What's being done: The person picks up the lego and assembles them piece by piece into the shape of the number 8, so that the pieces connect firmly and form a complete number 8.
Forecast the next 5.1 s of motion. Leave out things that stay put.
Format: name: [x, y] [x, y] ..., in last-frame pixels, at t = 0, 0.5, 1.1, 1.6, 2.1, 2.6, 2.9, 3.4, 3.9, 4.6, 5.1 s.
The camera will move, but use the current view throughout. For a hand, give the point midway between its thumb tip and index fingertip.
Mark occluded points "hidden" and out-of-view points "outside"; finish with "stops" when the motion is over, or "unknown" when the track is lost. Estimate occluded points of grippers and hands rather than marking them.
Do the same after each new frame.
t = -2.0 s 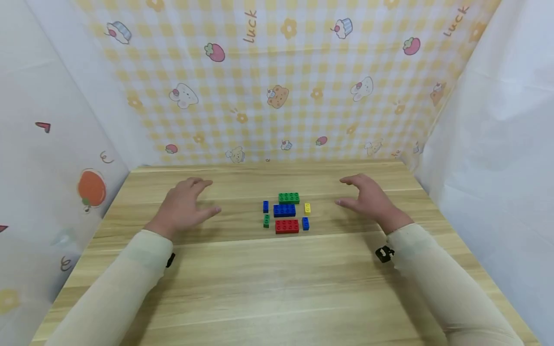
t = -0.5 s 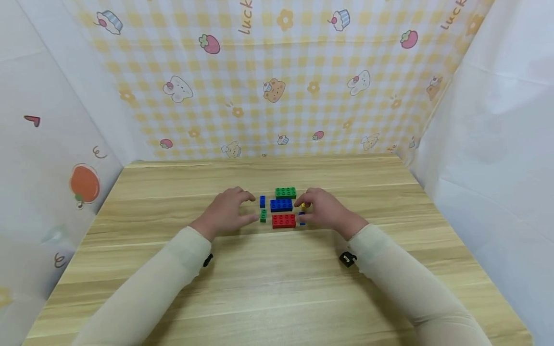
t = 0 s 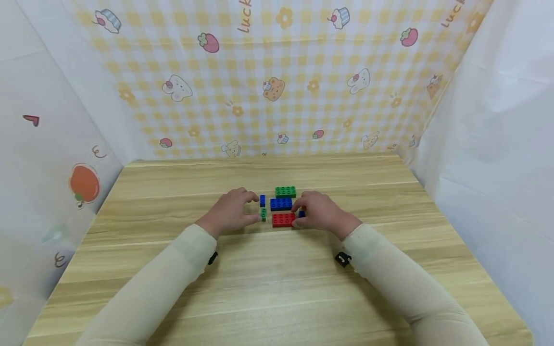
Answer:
small green lego brick: [263, 215] [263, 215] [265, 213] [264, 212] [271, 212] [275, 213] stops
left hand: [256, 211] [259, 214] [261, 215] [261, 215] [268, 216] [271, 218] stops
right hand: [291, 221] [291, 221] [291, 221] [291, 221] [291, 221] [291, 221] [291, 221] [291, 221] [292, 221] [300, 213] [303, 217]

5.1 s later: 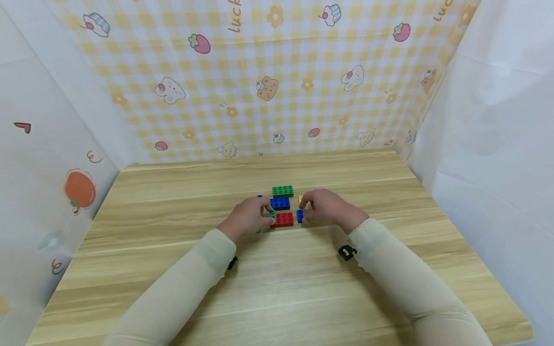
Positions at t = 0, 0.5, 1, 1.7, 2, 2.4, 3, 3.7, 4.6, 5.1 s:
right hand: [299, 216] [298, 218] [296, 215] [289, 216] [288, 217] [288, 217] [288, 219] [288, 219] [287, 219] [286, 205]

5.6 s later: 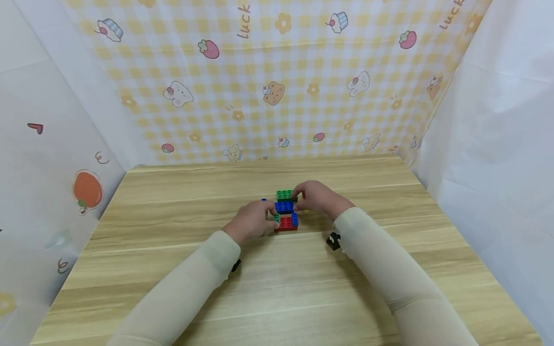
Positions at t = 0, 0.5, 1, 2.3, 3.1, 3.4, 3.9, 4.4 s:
right hand: [290, 205] [286, 207] [286, 207] [293, 209] [292, 216] stops

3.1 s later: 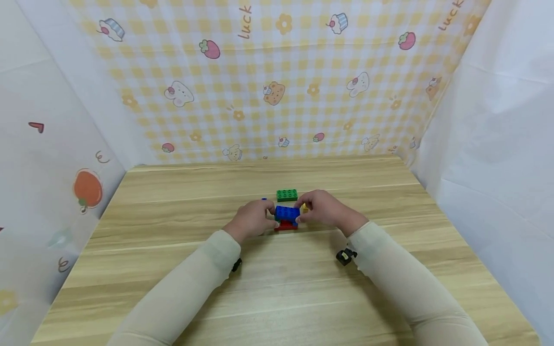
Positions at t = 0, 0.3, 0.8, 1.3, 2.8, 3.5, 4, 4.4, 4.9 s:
left hand: [273, 223] [272, 223] [276, 218] [276, 216] [276, 217] [263, 203] stops

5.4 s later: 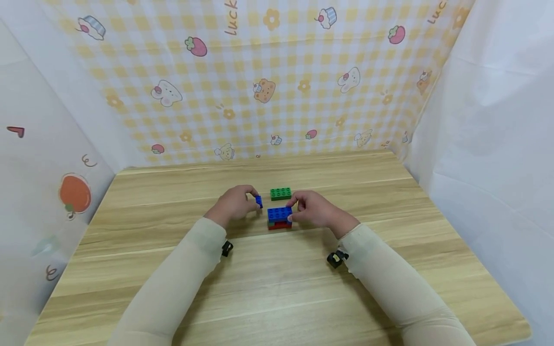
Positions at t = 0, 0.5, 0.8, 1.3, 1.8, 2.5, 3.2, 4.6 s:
small blue lego brick: [259, 201] [265, 202] [267, 205] stops
left hand: [256, 203] [262, 205] [264, 208] [267, 210] stops
right hand: [285, 214] [285, 214] [285, 214] [285, 214] [285, 214] [285, 214] [285, 214] [296, 203]

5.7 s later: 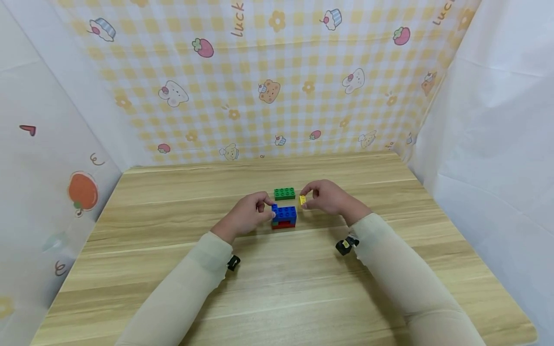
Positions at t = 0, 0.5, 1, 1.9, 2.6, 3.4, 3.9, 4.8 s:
small yellow lego brick: [303, 200] [300, 204] [295, 207] stops
right hand: [298, 202] [296, 205] [291, 208] [289, 209] [289, 210] [291, 196] [290, 189] [287, 194]

